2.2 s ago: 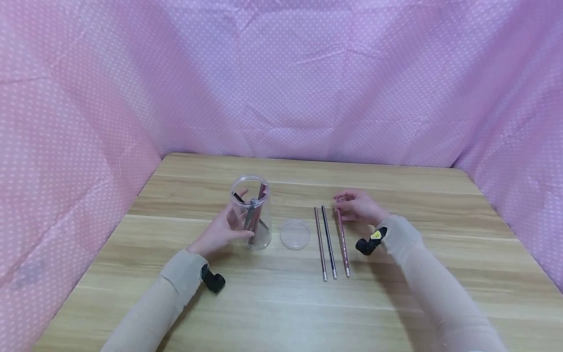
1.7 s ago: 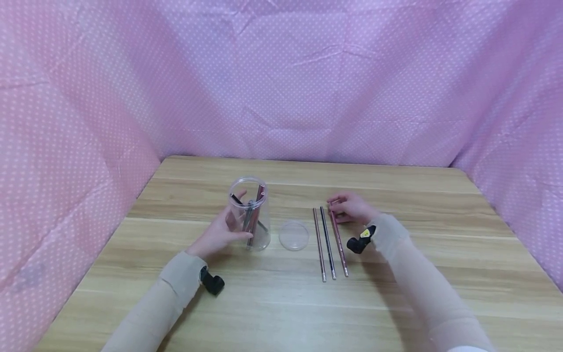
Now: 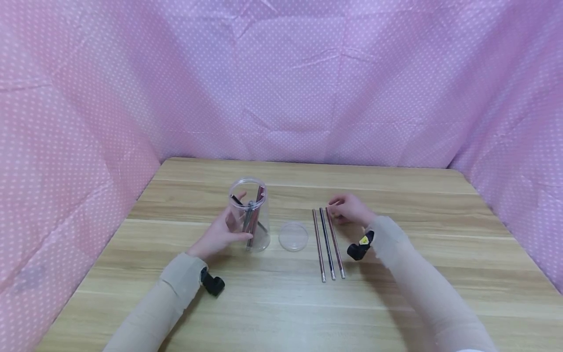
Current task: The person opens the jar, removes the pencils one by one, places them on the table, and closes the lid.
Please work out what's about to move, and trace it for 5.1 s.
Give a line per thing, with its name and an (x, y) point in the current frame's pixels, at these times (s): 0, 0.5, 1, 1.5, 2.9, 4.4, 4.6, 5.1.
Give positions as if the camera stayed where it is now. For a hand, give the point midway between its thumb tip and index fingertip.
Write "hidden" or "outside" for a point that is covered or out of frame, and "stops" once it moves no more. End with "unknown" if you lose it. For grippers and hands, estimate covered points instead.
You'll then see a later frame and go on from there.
right hand: (327, 208) (328, 210) (312, 214) (290, 214) (264, 205) (253, 206) (251, 204) (242, 194)

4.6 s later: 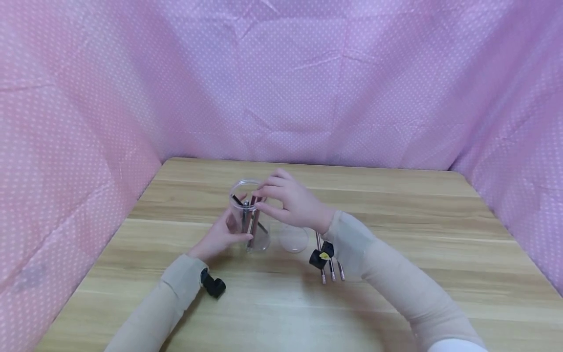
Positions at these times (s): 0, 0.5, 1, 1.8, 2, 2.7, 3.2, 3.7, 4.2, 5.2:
red striped pencil: (251, 219) (245, 214) (242, 214) (241, 216) (241, 215) (241, 211) (246, 197) (258, 186) (266, 177) (285, 149)
right hand: (251, 204) (242, 194) (235, 193) (235, 196) (235, 196) (235, 187) (245, 169) (258, 149) (274, 135) (305, 102)

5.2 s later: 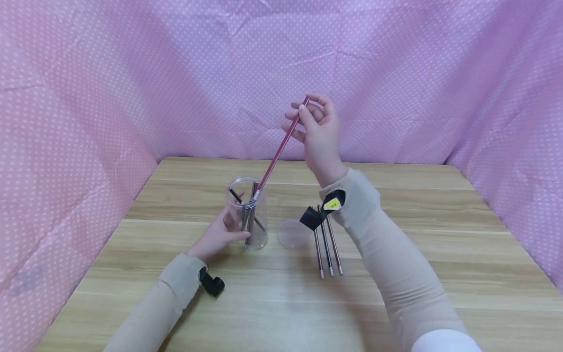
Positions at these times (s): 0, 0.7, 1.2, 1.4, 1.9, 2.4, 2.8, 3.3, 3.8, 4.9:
red striped pencil: (281, 148) (308, 185) (324, 208) (331, 214) (343, 221) (346, 227) (344, 230) (344, 234) (342, 240) (341, 240)
right hand: (301, 99) (311, 140) (318, 167) (322, 172) (332, 185) (337, 192) (336, 196) (334, 202) (332, 207) (327, 210)

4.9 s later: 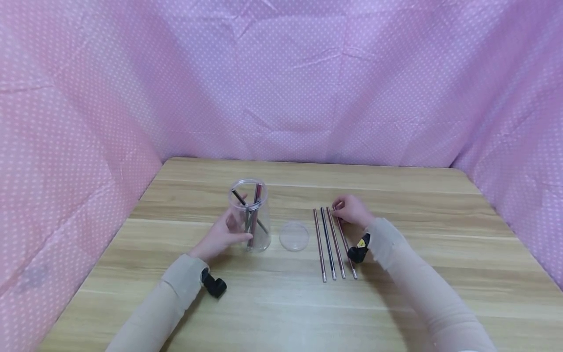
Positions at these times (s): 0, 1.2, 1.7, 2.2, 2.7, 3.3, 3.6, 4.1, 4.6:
red striped pencil: (345, 243) (335, 214) stops
right hand: (331, 212) (333, 208) (321, 202) (291, 203) (268, 196) (260, 208) (258, 212) (255, 207) (251, 205)

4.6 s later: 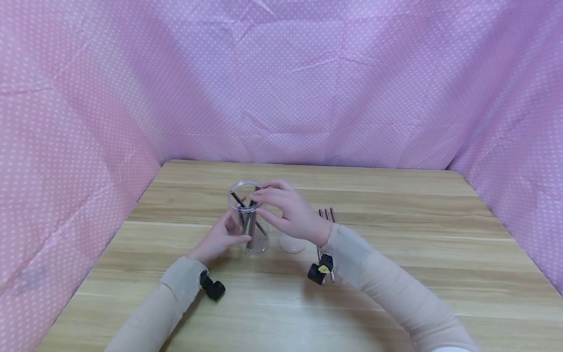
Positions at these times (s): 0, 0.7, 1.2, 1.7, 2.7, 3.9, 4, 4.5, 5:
dark blue pencil: (249, 220) (246, 218) (243, 218) (243, 218) (242, 217) (259, 181) (264, 174) (281, 169) (314, 177)
right hand: (250, 206) (242, 197) (235, 197) (235, 197) (235, 197) (270, 144) (278, 140) (307, 133) (335, 133)

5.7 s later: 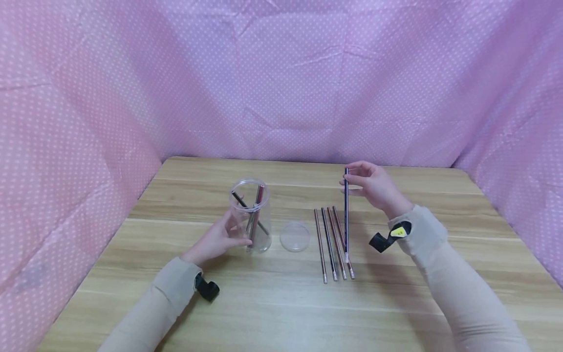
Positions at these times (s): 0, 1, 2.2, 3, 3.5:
dark blue pencil: (347, 215) (355, 237) (350, 242) stops
right hand: (344, 173) (346, 201) (336, 209) (339, 201) (313, 200)

